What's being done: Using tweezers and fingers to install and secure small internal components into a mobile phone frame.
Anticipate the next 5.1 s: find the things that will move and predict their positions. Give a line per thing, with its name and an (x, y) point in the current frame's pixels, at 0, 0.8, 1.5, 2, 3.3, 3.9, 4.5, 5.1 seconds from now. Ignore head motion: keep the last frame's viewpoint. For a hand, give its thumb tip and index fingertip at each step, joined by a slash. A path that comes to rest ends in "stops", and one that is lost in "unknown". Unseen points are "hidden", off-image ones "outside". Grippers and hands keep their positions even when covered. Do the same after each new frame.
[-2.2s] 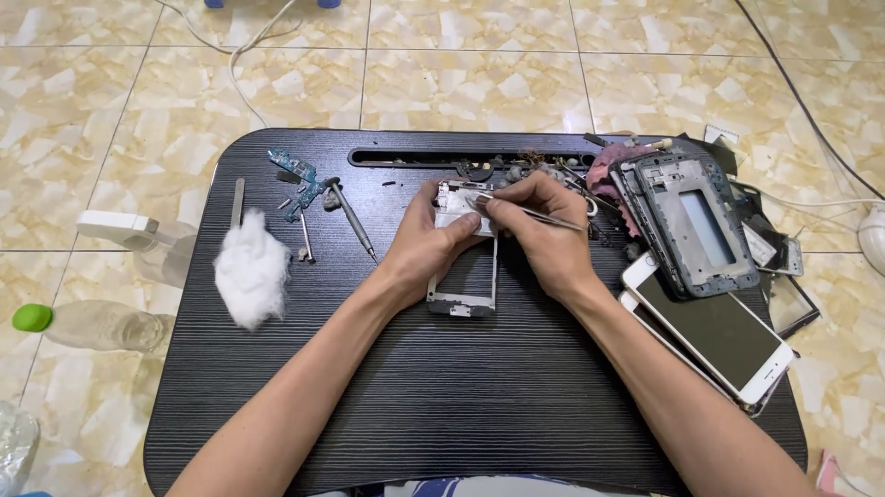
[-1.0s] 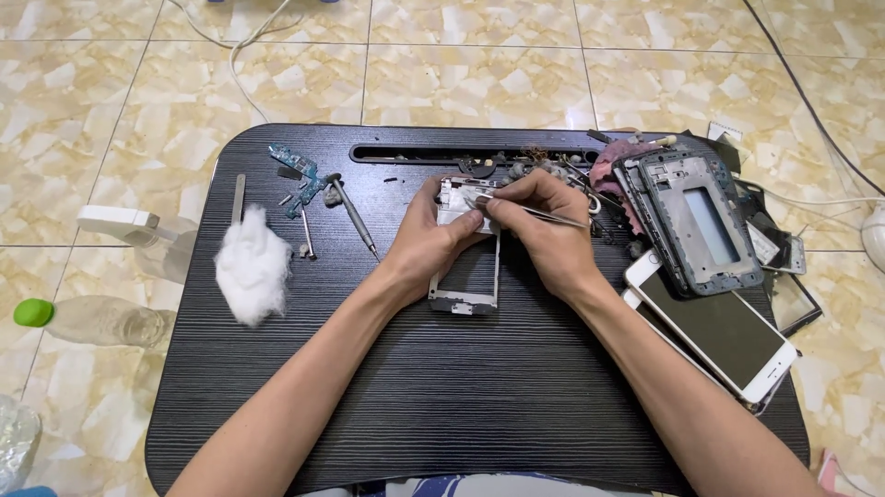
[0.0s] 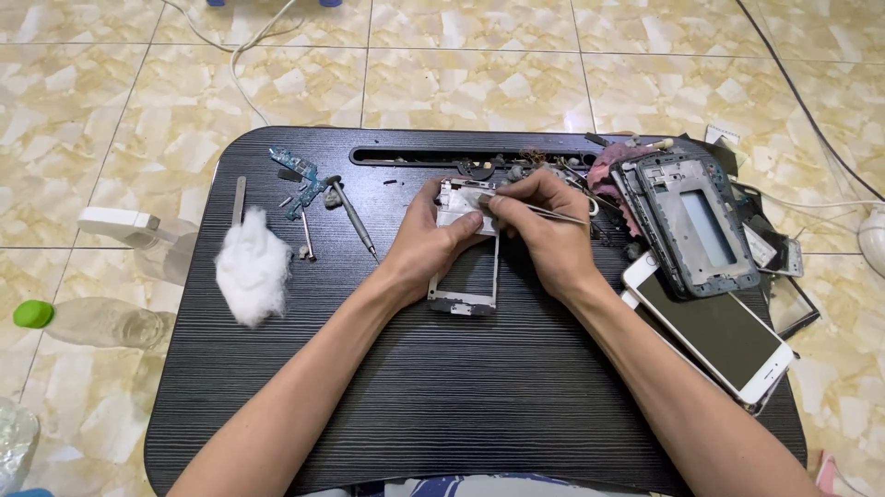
left hand: (478, 224)/(461, 188) (480, 222)/(461, 185) (481, 215)/(463, 175) (482, 217)/(466, 171) (483, 218)/(468, 174) (482, 217)/(467, 174) (483, 216)/(466, 171) (485, 210)/(468, 166)

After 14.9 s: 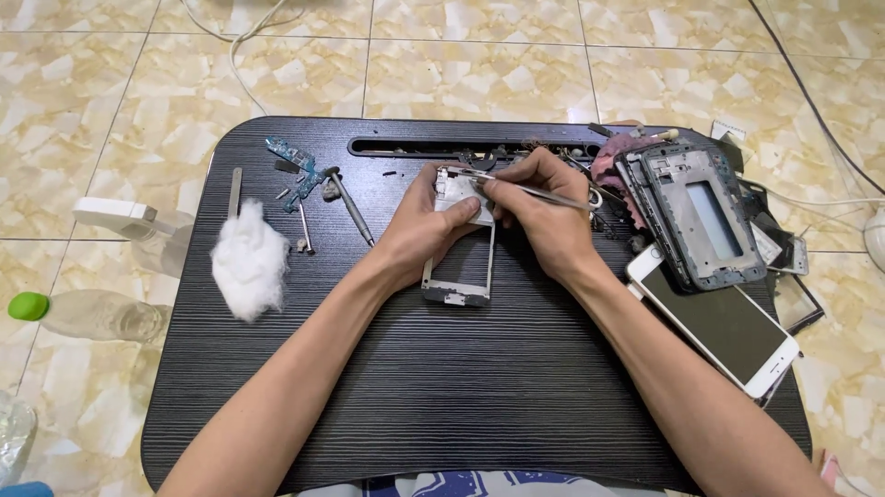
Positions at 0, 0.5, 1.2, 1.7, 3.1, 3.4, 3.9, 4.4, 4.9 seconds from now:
silver phone mid-frame: (460, 236) (449, 237) (394, 291) (375, 290) (458, 269) (467, 257) stops
curved metal tweezers: (527, 189) (542, 199) (419, 181) (370, 184) (360, 194) stops
gray precision screwdriver: (353, 208) (353, 208) (335, 198) (311, 200) (323, 217) stops
left hand: (482, 208)/(459, 170) (439, 176)/(433, 164) (392, 244)/(359, 211) (371, 240)/(322, 209) (468, 229)/(453, 203) (462, 213)/(457, 183) (467, 210)/(464, 181) (475, 214)/(474, 184) (467, 206)/(465, 180)
right hand: (488, 186)/(498, 179) (505, 171)/(508, 174) (416, 184)/(407, 198) (358, 199)/(357, 197) (520, 246)/(510, 236) (587, 223)/(566, 204) (563, 197)/(555, 198) (572, 194)/(564, 183) (581, 191)/(578, 183)

